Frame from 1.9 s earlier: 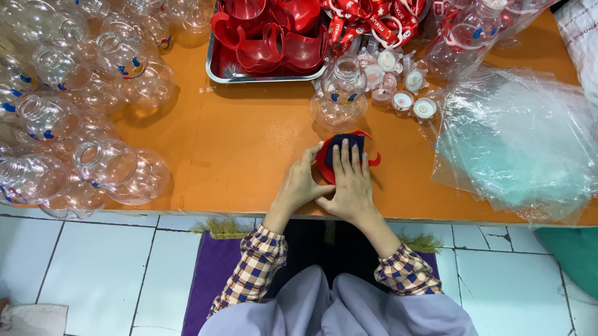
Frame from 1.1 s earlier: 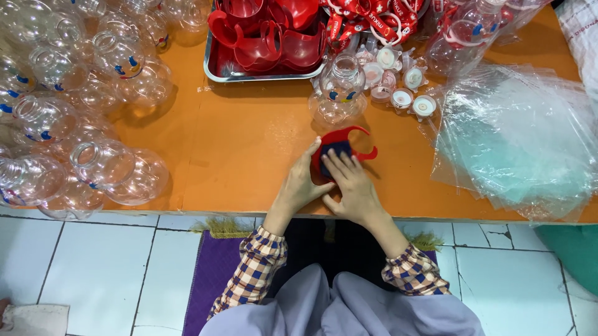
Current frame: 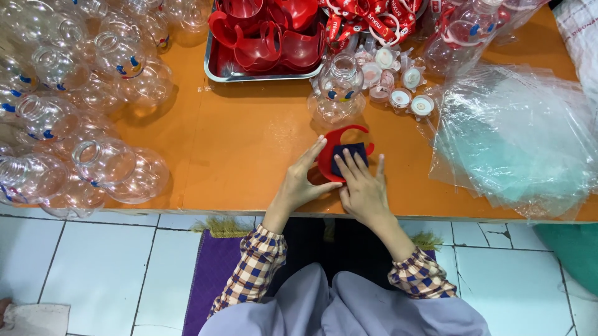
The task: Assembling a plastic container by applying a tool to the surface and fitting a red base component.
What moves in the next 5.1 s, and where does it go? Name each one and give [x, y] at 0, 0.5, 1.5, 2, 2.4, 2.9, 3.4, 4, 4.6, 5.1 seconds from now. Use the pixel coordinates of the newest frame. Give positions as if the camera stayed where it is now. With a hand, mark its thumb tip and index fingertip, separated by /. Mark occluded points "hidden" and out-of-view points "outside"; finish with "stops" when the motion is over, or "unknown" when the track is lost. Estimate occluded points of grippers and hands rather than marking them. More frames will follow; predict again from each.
red curved plastic base: [335, 155] [330, 156] [330, 162] [335, 156] [335, 154] [333, 154] [331, 154] [334, 161] [330, 176] [328, 177]
dark blue cloth: [349, 159] [340, 165] [347, 146] [324, 163] [317, 162] [326, 167] [334, 166] [340, 184] [371, 163] [363, 163]
left hand: [340, 186]/[326, 140] [340, 185]/[319, 139] [341, 190]/[317, 142] [333, 190]/[314, 148] [325, 190]/[311, 149] [335, 190]/[312, 149] [335, 189]/[309, 133] [340, 194]/[321, 140] [326, 175]/[318, 156] [320, 164]/[315, 159]
right hand: [346, 186]/[335, 156] [342, 190]/[328, 165] [330, 187]/[334, 144] [323, 188]/[316, 160] [308, 190]/[306, 163] [323, 191]/[315, 168] [321, 192]/[320, 169] [339, 200]/[329, 185] [370, 167]/[367, 153] [356, 173]/[366, 150]

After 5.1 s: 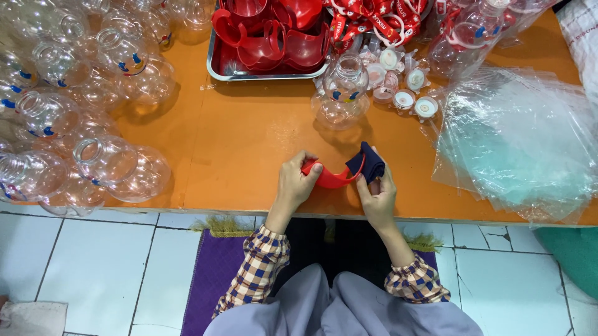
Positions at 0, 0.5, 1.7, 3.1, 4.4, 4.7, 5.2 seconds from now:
red curved plastic base: [331, 177] [342, 174] [336, 168] stops
dark blue cloth: [366, 163] [375, 161] [350, 158] [350, 156] [342, 164] [360, 143] [340, 164]
left hand: [323, 163]/[317, 159] [327, 159]/[314, 179] [346, 193]/[334, 142] [349, 196]/[337, 143] [345, 195]/[333, 144] [351, 199]/[333, 144] [341, 195]/[331, 145]
right hand: [358, 174]/[370, 151] [366, 158]/[374, 144] [349, 169]/[342, 151] [354, 167]/[344, 148] [340, 178]/[334, 156] [364, 149]/[353, 138] [329, 177]/[326, 159]

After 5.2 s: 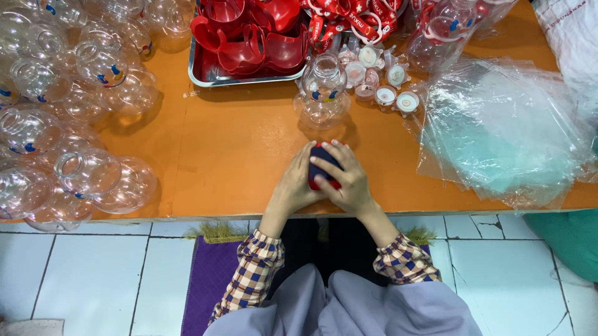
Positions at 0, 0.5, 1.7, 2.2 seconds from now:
dark blue cloth: [324, 163] [328, 143] [331, 153] [322, 154]
right hand: [314, 176]/[311, 159] [332, 140]/[323, 135] [331, 165]/[323, 139] [323, 166]/[311, 144]

